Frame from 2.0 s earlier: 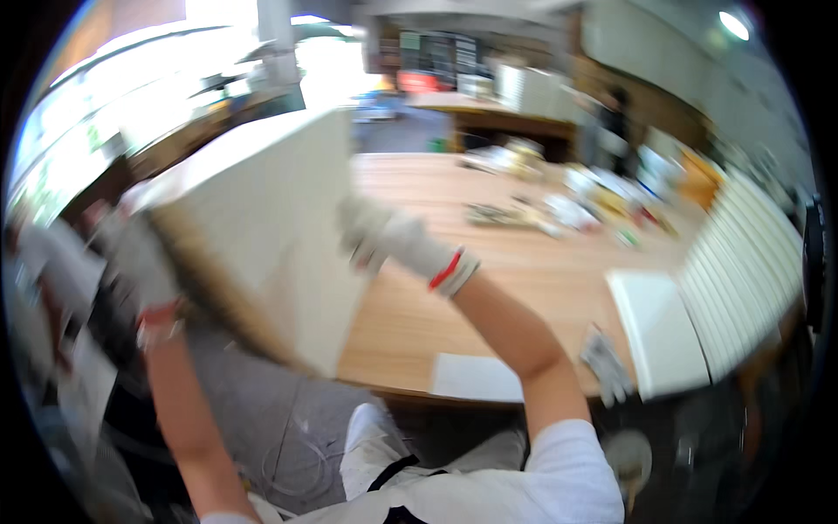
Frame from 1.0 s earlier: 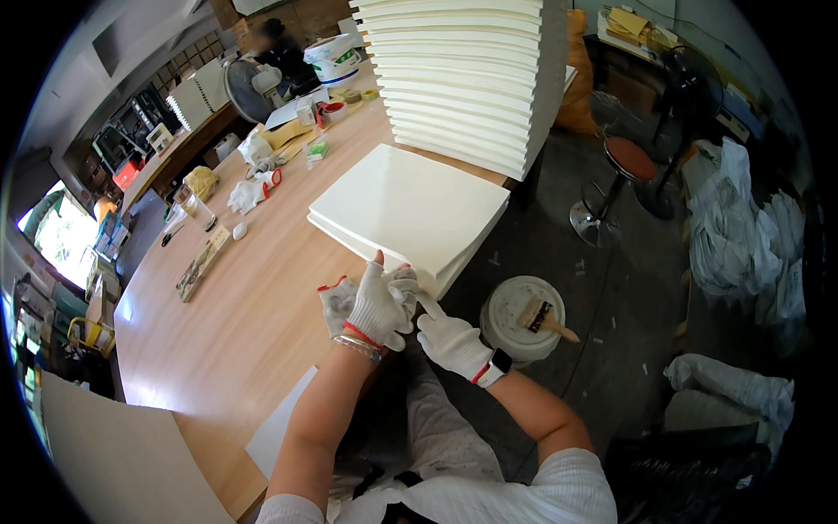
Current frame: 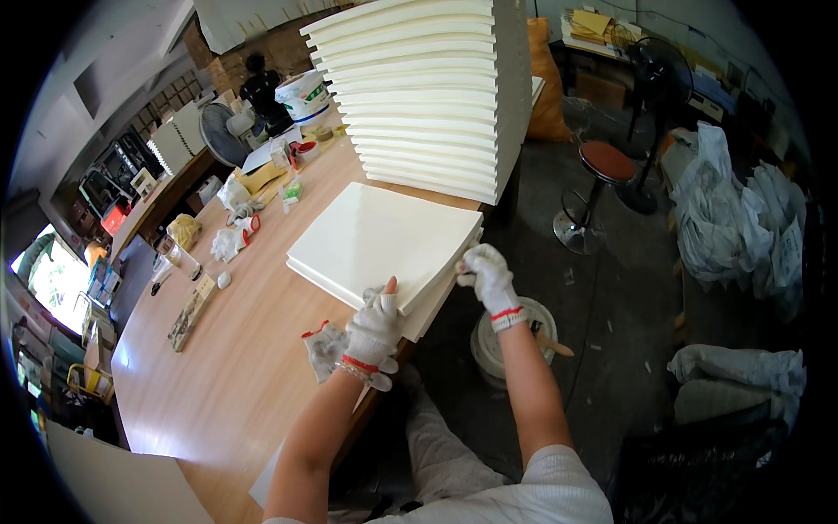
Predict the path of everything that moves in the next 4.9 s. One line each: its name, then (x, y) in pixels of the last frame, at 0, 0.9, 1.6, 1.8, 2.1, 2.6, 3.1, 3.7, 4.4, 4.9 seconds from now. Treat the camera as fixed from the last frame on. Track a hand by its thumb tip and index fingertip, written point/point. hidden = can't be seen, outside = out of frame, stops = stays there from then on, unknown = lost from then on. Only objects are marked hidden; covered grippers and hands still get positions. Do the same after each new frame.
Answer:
stack of white paper sheets: (385, 242) (367, 234) (236, 408) (236, 418) (236, 419) (242, 416) (234, 416) (215, 410) stops
printed paper wrapper strip: (264, 482) (264, 482) (264, 482) (264, 482) (264, 482) (264, 482) (264, 482) (284, 473) (272, 459) (279, 454)
spare work glove with red cuff: (325, 350) (325, 350) (325, 350) (325, 350) (325, 350) (325, 350) (325, 350) (325, 350) (325, 350) (340, 358)
left hand: (391, 313)/(388, 278) (361, 264)/(369, 265) (230, 440)/(237, 430) (238, 453)/(242, 452) (240, 455)/(241, 458) (290, 511)/(258, 495) (290, 513)/(259, 497) (295, 508)/(257, 472) (265, 484)/(260, 490) (275, 463)/(298, 426)
right hand: (469, 257)/(467, 259) (455, 272)/(449, 271) (298, 368)/(305, 370) (291, 383)/(295, 380) (292, 383)/(296, 378) (293, 388)/(303, 385) (295, 389)/(304, 381) (289, 424)/(299, 416) (307, 422)/(310, 412) (319, 364)/(310, 347)

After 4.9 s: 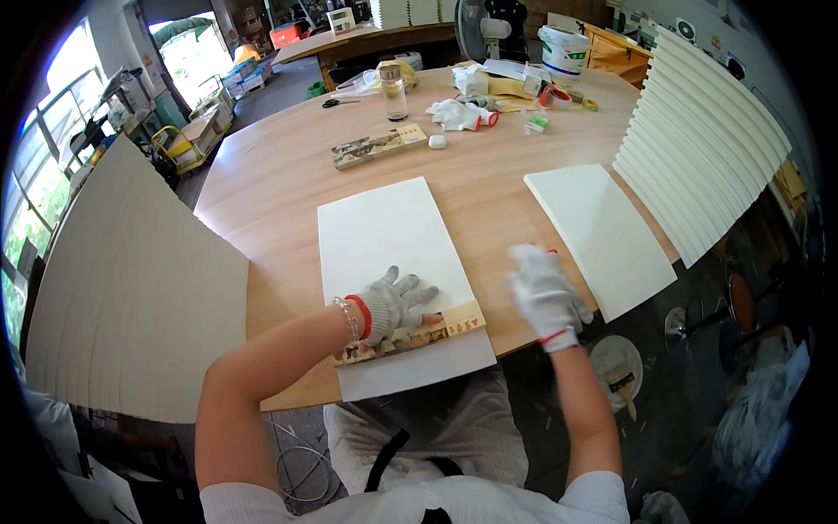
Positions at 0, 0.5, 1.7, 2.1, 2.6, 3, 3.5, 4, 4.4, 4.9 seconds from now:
stack of white paper sheets: (389, 245) (389, 245) (390, 259) (357, 262) (57, 186) (57, 255) (33, 237) hidden hidden hidden
printed paper wrapper strip: (415, 335) (418, 333) (398, 334) (340, 331) (43, 309) (52, 325) hidden hidden hidden hidden
spare work glove with red cuff: (568, 296) (328, 378) (558, 285) stops
left hand: (383, 337)/(440, 319) (392, 334)/(451, 328) (366, 341)/(374, 355) (316, 329)/(320, 341) unknown
right hand: (515, 282)/(518, 262) (341, 382)/(340, 373) (454, 255)/(444, 268) (430, 234)/(422, 227) (154, 108)/(153, 89) (94, 191)/(105, 176) (333, 286)/(319, 275) (606, 370)/(593, 359) (607, 370)/(596, 359) (612, 338)/(611, 336)

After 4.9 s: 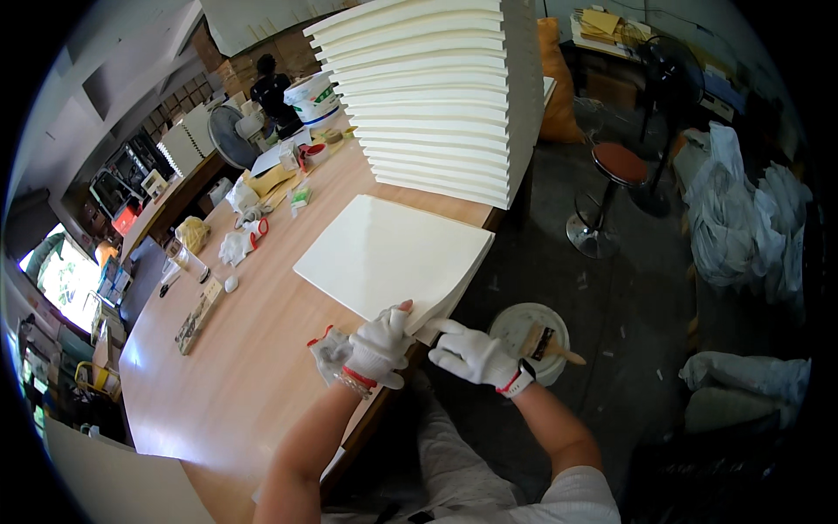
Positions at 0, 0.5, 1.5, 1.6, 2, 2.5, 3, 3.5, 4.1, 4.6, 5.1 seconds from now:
stack of white paper sheets: (395, 255) (391, 258) (383, 250) (382, 250) (356, 257) (246, 419) (243, 423) (246, 422) (227, 429) (203, 425) (203, 425)
printed paper wrapper strip: (300, 471) (300, 471) (300, 471) (300, 471) (300, 471) (300, 471) (300, 471) (300, 471) (300, 471) (334, 468) (303, 457)
left hand: (405, 342)/(405, 305) (409, 331)/(396, 297) (371, 311)/(391, 312) (367, 294)/(386, 293) (309, 290)/(321, 288) (236, 460)/(238, 449) (242, 462)/(245, 464) (295, 517)/(265, 501) (292, 519)/(262, 502) (291, 507)/(269, 481) (265, 486)/(263, 492)
right hand: (437, 358)/(442, 352) (485, 269)/(481, 279) (467, 274)/(463, 282) (466, 271)/(461, 281) (456, 240)/(435, 254) (296, 388)/(299, 386) (296, 392)/(297, 386) (293, 394)/(305, 390) (299, 391)/(309, 380) (302, 431)/(305, 427) (310, 429)/(315, 416)

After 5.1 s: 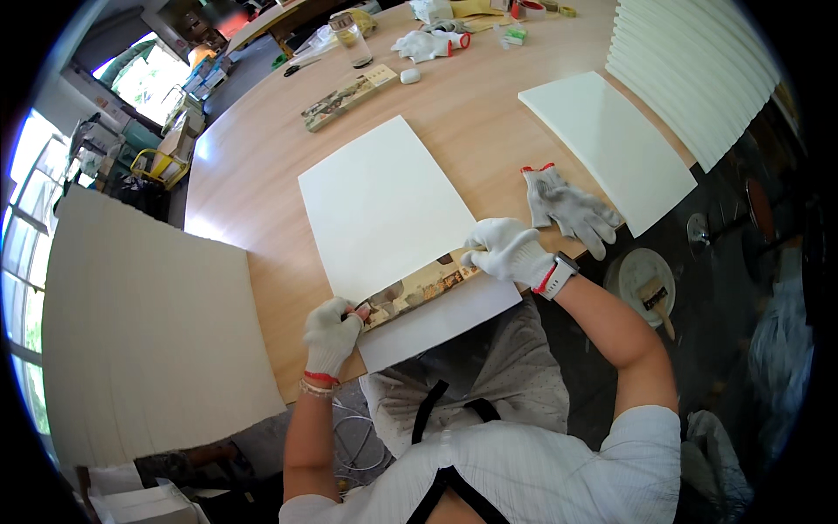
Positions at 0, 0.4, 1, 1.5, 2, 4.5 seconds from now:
stack of white paper sheets: (382, 207) (382, 207) (382, 207) (382, 207) (357, 220) hidden
stack of white paper sheets: (611, 144) (611, 144) (611, 144) (611, 144) (611, 144) (615, 126)
printed paper wrapper strip: (415, 288) (424, 285) (430, 289) (420, 287) (395, 292) hidden
spare work glove with red cuff: (568, 208) (575, 207) (332, 343) (573, 208) (555, 202) (555, 202)
left hand: (363, 310)/(355, 317) (378, 295)/(442, 261) (383, 294)/(455, 267) (385, 293)/(436, 260) (372, 302)/(386, 322) (603, 172)/(608, 185)
right hand: (465, 260)/(475, 248) (493, 210)/(494, 190) (360, 357)/(358, 349) (513, 199)/(514, 181) (441, 200)/(441, 215) (688, 199)/(649, 188)

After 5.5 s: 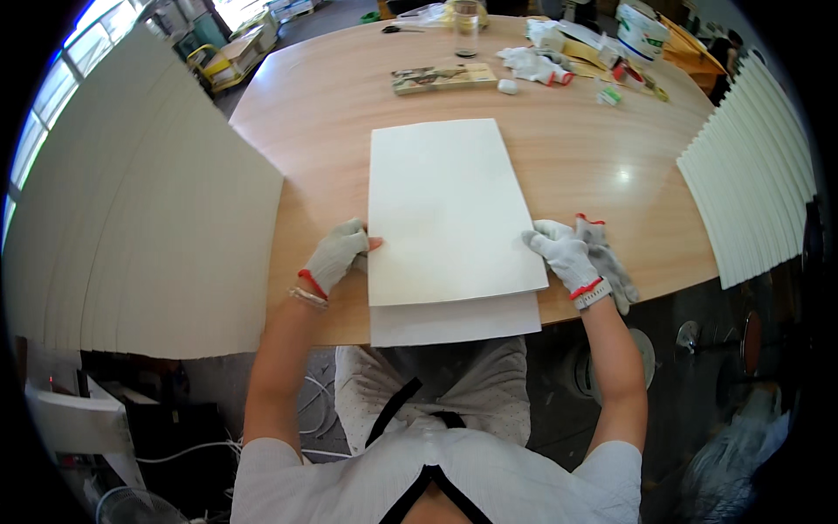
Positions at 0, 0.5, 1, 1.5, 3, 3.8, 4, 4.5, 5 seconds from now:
stack of white paper sheets: (448, 211) (444, 209) (445, 213) (450, 191) (450, 191) (450, 191) (450, 191) (447, 191) (416, 190)
printed paper wrapper strip: (454, 321) (454, 321) (454, 321) (454, 321) (469, 287) (471, 267) (489, 269) (468, 290) (396, 275)
spare work glove with red cuff: (605, 262) (605, 262) (605, 262) (605, 262) (605, 262) (345, 306) (357, 303) (611, 260) (611, 260)
left hand: (378, 239)/(381, 235) (371, 249)/(359, 238) (376, 332)/(362, 285) (390, 334)/(381, 275) (385, 279)/(379, 267) (422, 271)/(490, 279) (421, 272)/(489, 280) (401, 271)/(443, 240) (389, 264)/(395, 279)
right hand: (524, 234)/(519, 233) (522, 234)/(518, 230) (521, 239)/(522, 235) (522, 247)/(523, 242) (501, 271)/(511, 255) (363, 324)/(362, 314) (389, 322)/(386, 314) (526, 236)/(536, 238) (492, 187)/(477, 195)

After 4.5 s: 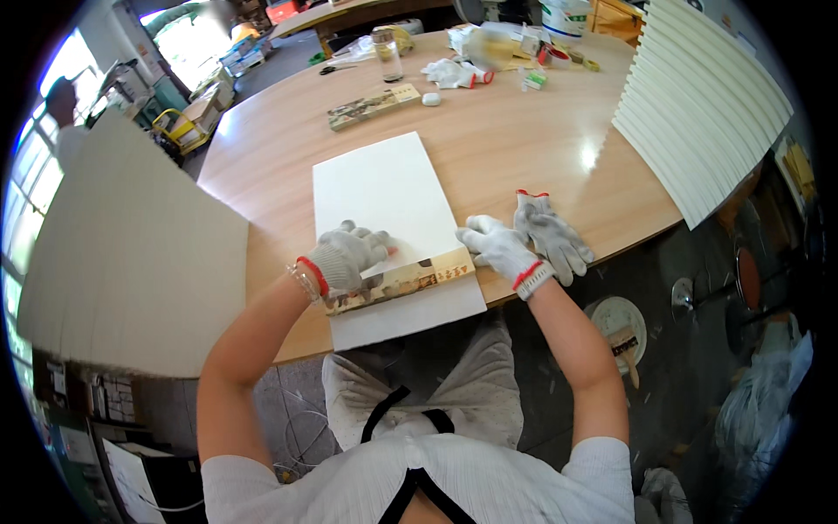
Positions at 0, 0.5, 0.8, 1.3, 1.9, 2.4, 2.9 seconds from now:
stack of white paper sheets: (384, 206) (360, 211) (341, 197) (67, 142) (89, 206) (113, 206) (111, 201)
printed paper wrapper strip: (401, 282) (370, 278) (343, 266) (28, 277) (64, 287) (89, 286) (88, 277)
left hand: (359, 283)/(393, 250) (349, 280)/(355, 292) (320, 267)/(334, 277) unknown
right hand: (467, 231)/(481, 231) (433, 195)/(422, 205) (416, 182)/(408, 176) (115, 84)/(118, 87) (105, 136)/(127, 146) (159, 66)/(158, 87) (160, 72)/(160, 89)

